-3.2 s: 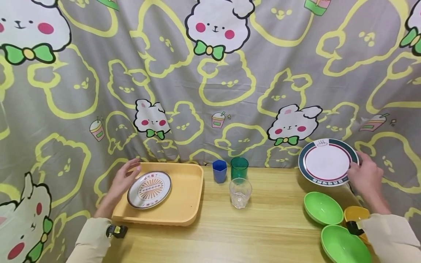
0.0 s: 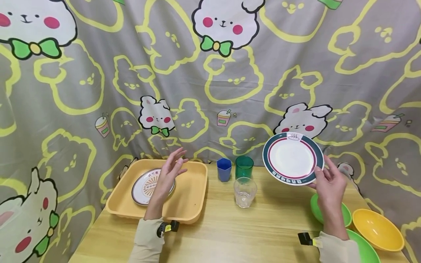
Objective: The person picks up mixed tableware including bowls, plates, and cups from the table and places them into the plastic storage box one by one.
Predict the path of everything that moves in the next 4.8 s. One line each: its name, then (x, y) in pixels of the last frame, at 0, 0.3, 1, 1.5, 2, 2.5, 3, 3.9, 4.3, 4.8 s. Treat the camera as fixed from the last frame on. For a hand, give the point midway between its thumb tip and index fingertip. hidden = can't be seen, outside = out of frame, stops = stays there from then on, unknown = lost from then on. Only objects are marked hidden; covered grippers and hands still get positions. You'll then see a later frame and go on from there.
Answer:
white plate with dark green rim: (293, 159) (285, 160) (269, 164) (255, 168) (250, 170) (244, 173) (238, 176) (235, 178) (226, 172) (196, 163)
left hand: (181, 154) (187, 156) (199, 161) (206, 164) (212, 167) (219, 171) (219, 173) (215, 173) (205, 168) (176, 162)
right hand: (323, 162) (314, 162) (295, 163) (282, 165) (276, 167) (269, 169) (264, 171) (260, 172) (257, 173) (253, 182)

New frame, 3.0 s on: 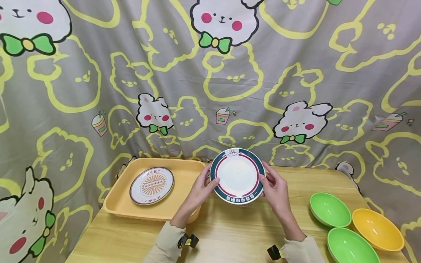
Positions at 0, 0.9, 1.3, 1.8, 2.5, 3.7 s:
white plate with dark green rim: (237, 175) (234, 177) (225, 172) (195, 162) (173, 169) (151, 182)
left hand: (218, 172) (213, 172) (203, 168) (174, 161) (151, 168) (130, 180)
right hand: (264, 170) (259, 171) (256, 173) (252, 181) (264, 189) (302, 189)

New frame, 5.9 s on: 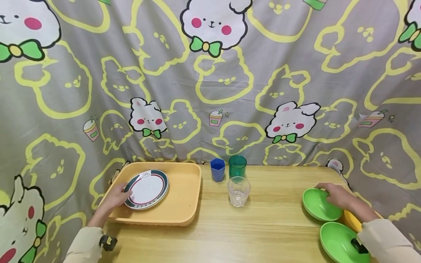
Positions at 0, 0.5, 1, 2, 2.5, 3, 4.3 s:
green plastic bowl: hidden (319, 201) (323, 194) (316, 182) (306, 177) (298, 173) (277, 169)

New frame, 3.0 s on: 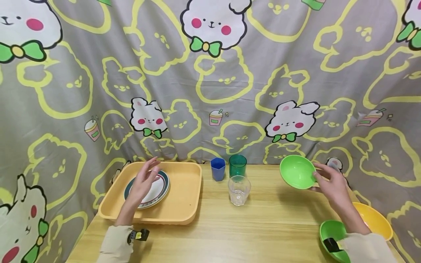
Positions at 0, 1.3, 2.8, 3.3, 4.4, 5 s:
green plastic bowl: (298, 172) (277, 168) (253, 168) (246, 171) (234, 178) (233, 179)
left hand: (157, 164) (180, 161) (210, 162) (215, 165) (223, 170) (222, 171)
right hand: (316, 169) (293, 166) (269, 167) (262, 169) (249, 175) (248, 175)

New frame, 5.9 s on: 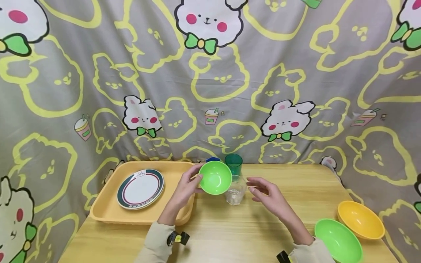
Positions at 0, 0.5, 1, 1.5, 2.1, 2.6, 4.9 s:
green plastic bowl: (215, 178) (195, 175) (183, 175) (177, 175) (181, 176) (181, 177) (180, 180)
yellow plastic bowl: (361, 220) (361, 220) (361, 220) (361, 220) (361, 220) (361, 220) (355, 212)
left hand: (204, 170) (183, 167) (168, 169) (166, 171) (170, 173) (170, 174) (168, 170)
right hand: (249, 185) (267, 189) (289, 194) (312, 195) (338, 193) (350, 196) (378, 214)

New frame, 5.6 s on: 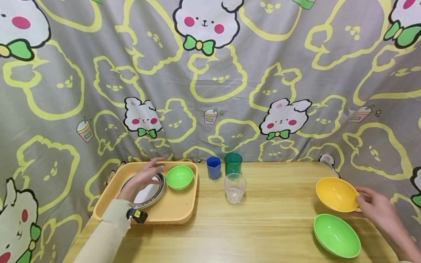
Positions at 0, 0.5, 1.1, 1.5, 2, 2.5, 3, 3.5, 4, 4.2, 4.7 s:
yellow plastic bowl: (337, 194) (325, 189) (313, 183) (303, 179) (290, 175) (274, 170) (267, 170) (254, 172) (243, 176) (240, 178) (235, 182)
left hand: (164, 164) (164, 161) (174, 160) (179, 160) (188, 160) (195, 161) (205, 163) (212, 168) (220, 170) (222, 170) (224, 173)
right hand: (360, 193) (340, 189) (331, 185) (320, 181) (306, 175) (291, 170) (283, 170) (271, 172) (259, 175) (256, 176) (251, 180)

